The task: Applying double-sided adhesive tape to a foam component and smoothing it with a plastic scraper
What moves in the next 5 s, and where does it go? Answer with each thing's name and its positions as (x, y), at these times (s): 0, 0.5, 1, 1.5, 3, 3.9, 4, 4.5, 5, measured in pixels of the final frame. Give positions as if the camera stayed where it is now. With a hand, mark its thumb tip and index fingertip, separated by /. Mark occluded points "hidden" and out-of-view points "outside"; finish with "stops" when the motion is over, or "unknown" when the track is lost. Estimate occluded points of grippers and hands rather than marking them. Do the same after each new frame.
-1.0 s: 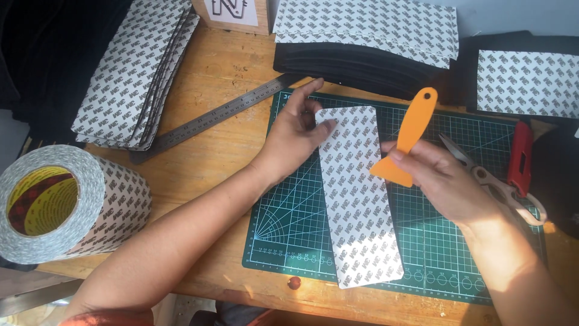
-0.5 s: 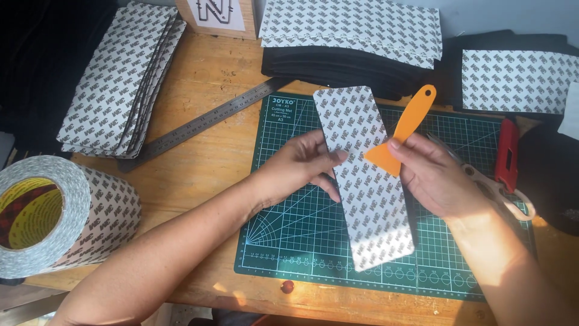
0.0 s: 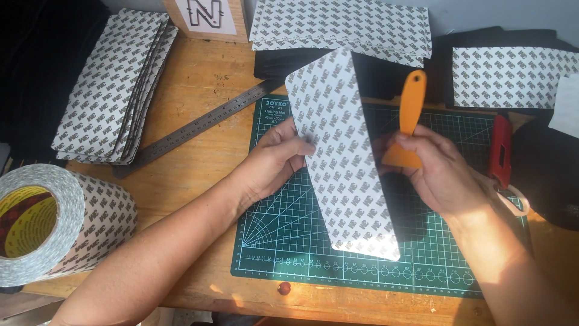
black foam strip with tape backing: (342, 156) (271, 165) (297, 152) (317, 139) (338, 135) (347, 139) (345, 141) (349, 165) (354, 193)
orange plastic scraper: (408, 120) (360, 160) (387, 152) (402, 140) (457, 146) (439, 116) (442, 114) (398, 143) hidden
left hand: (312, 147)/(322, 124) (262, 118)/(319, 116) (250, 92)/(307, 95) (286, 94)/(308, 98) (296, 123)/(306, 116) (315, 145)/(321, 124) (312, 141)/(317, 129) (308, 140)/(317, 117) (313, 129)/(304, 121)
right hand: (402, 136)/(386, 146) (340, 194)/(341, 193) (354, 188)/(365, 185) (365, 183)/(376, 176) (395, 172)/(394, 159) (398, 153)/(394, 139) (399, 152)/(395, 139) (380, 179)/(368, 172) (366, 210)/(351, 216)

